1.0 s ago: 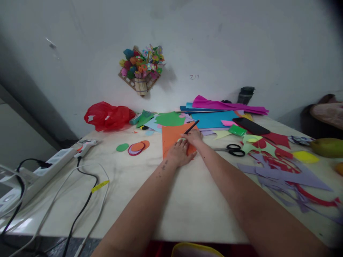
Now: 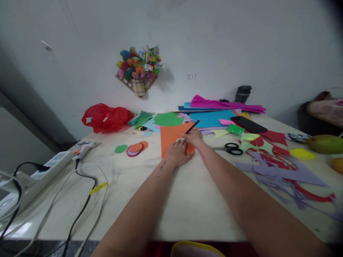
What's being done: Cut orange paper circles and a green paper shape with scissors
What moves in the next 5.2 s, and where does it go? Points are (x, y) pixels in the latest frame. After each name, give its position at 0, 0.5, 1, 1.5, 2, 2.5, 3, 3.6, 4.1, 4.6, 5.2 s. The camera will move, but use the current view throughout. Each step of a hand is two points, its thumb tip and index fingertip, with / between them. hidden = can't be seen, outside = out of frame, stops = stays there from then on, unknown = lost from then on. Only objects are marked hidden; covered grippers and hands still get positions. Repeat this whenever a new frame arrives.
right hand: (182, 134)/(183, 134) (184, 134)/(184, 136) (187, 134)/(186, 135) (184, 131)/(185, 132) (178, 136)/(179, 136) (176, 137)/(178, 138) (177, 137)/(178, 137) (178, 135)/(179, 136) (179, 135)/(180, 135) (181, 130)/(180, 132) (180, 129)/(180, 133)

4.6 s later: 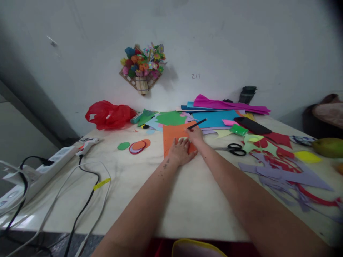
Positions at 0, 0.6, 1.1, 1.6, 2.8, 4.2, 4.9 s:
black pencil: (196, 124) (198, 124) (191, 127) (189, 128) stops
left hand: (197, 150)/(191, 142) (198, 150)/(188, 142) (195, 153)/(183, 142) (193, 157)/(180, 143) (172, 147)/(171, 143) (180, 146)/(179, 141) (182, 148)/(179, 141)
right hand: (184, 129)/(183, 131) (183, 128)/(183, 132) (179, 135)/(180, 137) (178, 136)/(179, 138) (178, 137)/(179, 139) (178, 140)/(179, 139) (180, 140)/(180, 139)

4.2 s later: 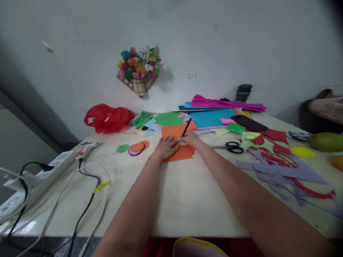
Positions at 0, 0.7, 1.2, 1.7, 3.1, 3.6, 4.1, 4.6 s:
left hand: (179, 147)/(178, 141) (181, 148)/(178, 141) (181, 148)/(178, 141) (181, 148)/(178, 141) (184, 150)/(185, 144) stops
right hand: (177, 140)/(177, 139) (178, 141)/(179, 140) (179, 141)/(179, 139) (180, 141)/(180, 139) (182, 141)/(181, 139) (183, 142)/(182, 140) (184, 141)/(183, 139) (186, 140)/(185, 139)

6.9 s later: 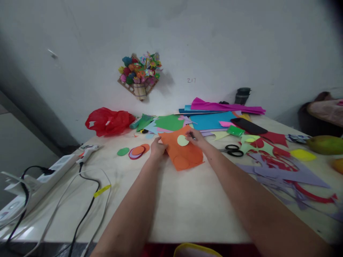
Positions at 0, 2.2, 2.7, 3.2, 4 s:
orange paper sheet: (182, 148) (184, 152) (184, 153) (183, 152) (175, 142)
black pencil: (191, 136) (192, 136) (192, 136) (194, 134) (205, 132)
left hand: (167, 145)/(161, 136) (174, 146)/(172, 141) (171, 145)/(170, 140) (171, 146)/(169, 138) (162, 141)/(164, 133)
right hand: (184, 136)/(185, 134) (185, 136)/(186, 133) (184, 137)/(186, 133) (188, 134)/(189, 132) (205, 131)/(205, 126)

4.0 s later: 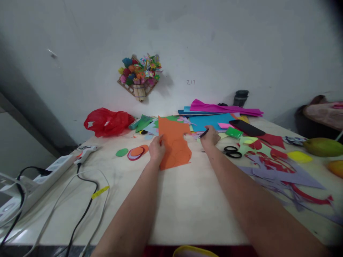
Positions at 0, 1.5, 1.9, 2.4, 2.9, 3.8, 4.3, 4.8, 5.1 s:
orange paper sheet: (174, 143) (189, 122) (175, 126) (170, 135) (171, 133) (167, 134) (165, 134) stops
black pencil: (204, 134) (206, 142) stops
black-handled scissors: (228, 152) (228, 152) (228, 152) (223, 152) (216, 145) (184, 145) stops
left hand: (162, 143)/(163, 135) (165, 132)/(173, 132) (173, 138)/(169, 133) (170, 138)/(169, 134) (172, 140)/(173, 136) (166, 139)/(167, 134) (165, 138)/(167, 134) (164, 139)/(164, 134) (163, 139)/(163, 133)

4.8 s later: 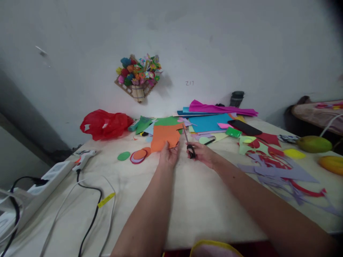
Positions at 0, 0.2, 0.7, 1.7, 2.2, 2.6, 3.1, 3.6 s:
orange paper sheet: (166, 137) (166, 136) (169, 137) (169, 137) (169, 136) (170, 136) (167, 136) (181, 138)
black-handled scissors: (189, 145) (189, 146) (188, 150) (188, 151) (188, 151) (188, 152) (195, 149) (205, 148)
right hand: (188, 150)/(185, 145) (185, 146)/(188, 150) (180, 146)/(184, 152) (179, 146)/(184, 152) (180, 148)/(185, 152) (178, 147)/(185, 153) (187, 148)/(191, 154) (198, 147)/(199, 152)

